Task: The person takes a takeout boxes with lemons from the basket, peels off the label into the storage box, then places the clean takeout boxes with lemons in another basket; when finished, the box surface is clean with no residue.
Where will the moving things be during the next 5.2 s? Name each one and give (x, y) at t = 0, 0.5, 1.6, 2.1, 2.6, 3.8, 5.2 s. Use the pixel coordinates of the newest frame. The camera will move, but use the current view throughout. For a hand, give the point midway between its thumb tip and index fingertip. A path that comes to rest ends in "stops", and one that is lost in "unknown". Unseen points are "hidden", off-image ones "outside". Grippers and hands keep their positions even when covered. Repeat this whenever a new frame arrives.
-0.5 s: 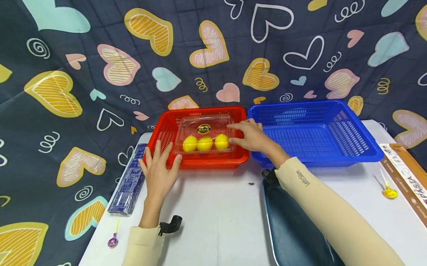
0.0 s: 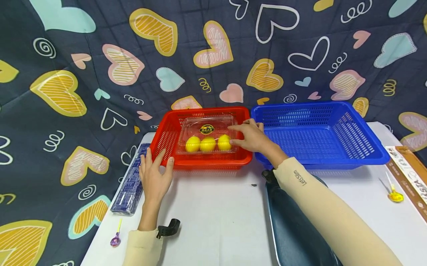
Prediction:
clear plastic takeout box of lemons: (207, 135) (207, 135) (207, 135) (197, 135) (197, 136) (200, 135) (208, 126)
round black and gold fruit label: (207, 129) (207, 129) (207, 129) (197, 130) (196, 130) (198, 129) (203, 121)
right hand: (226, 135) (224, 135) (217, 125) (217, 127) (217, 128) (216, 125) (224, 112)

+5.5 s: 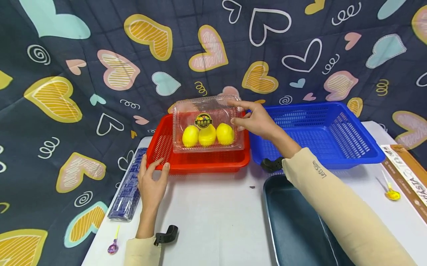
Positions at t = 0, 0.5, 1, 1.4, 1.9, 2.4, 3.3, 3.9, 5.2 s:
clear plastic takeout box of lemons: (207, 126) (212, 132) (215, 148) (220, 163) (220, 184) (221, 201) (220, 208) stops
round black and gold fruit label: (204, 120) (209, 127) (212, 143) (216, 159) (217, 181) (216, 199) (215, 204) (215, 201) (214, 200)
right hand: (227, 111) (236, 117) (244, 134) (249, 151) (250, 171) (247, 188) (244, 196) (243, 195) (244, 190)

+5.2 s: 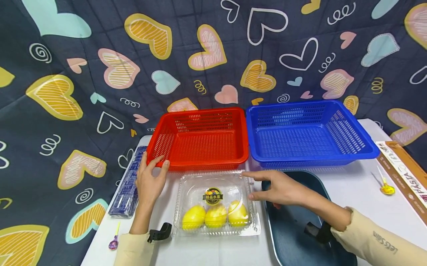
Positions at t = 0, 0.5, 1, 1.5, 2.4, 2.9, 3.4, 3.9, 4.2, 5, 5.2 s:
round black and gold fruit label: (213, 196) (213, 196) (213, 196) (213, 196) (213, 196) (212, 196) (213, 196) (213, 196) (213, 196) (215, 193) (220, 188)
left hand: (162, 160) (162, 162) (181, 176) (197, 196) stops
right hand: (242, 186) (248, 173) (246, 169) (231, 174) (207, 194) (207, 195) (211, 194) (210, 193) (209, 192) (211, 189) (216, 186)

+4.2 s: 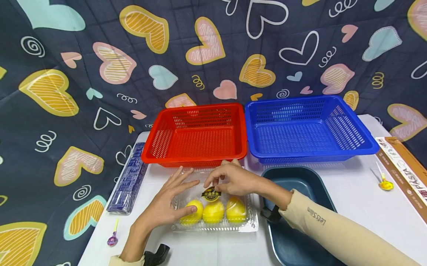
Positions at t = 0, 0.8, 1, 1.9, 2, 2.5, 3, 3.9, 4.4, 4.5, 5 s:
round black and gold fruit label: (211, 193) (213, 190) (219, 185) (270, 175) (273, 176) (276, 191) (277, 195) stops
right hand: (208, 189) (209, 186) (214, 183) (268, 175) (270, 176) (274, 189) (274, 193) (285, 181) (322, 150) (330, 145) (347, 137)

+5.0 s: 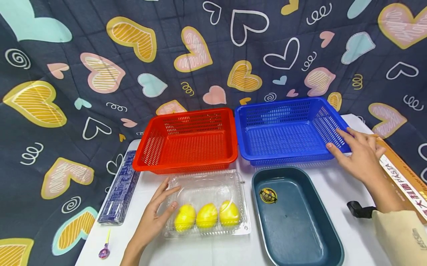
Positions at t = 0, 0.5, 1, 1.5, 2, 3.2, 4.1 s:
clear plastic takeout box of lemons: (207, 204) (207, 204) (207, 204) (206, 204) (203, 202) (228, 148) (271, 118)
left hand: (176, 196) (175, 195) (175, 195) (174, 194) (168, 191) (191, 140) (241, 113)
right hand: (332, 136) (338, 133) stops

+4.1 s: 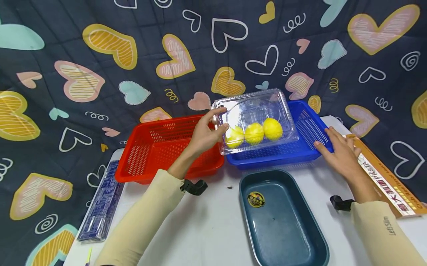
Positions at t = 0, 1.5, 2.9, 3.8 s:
clear plastic takeout box of lemons: (254, 122) (270, 126) (272, 130) (271, 131)
left hand: (225, 118) (249, 119) (245, 125) (241, 123)

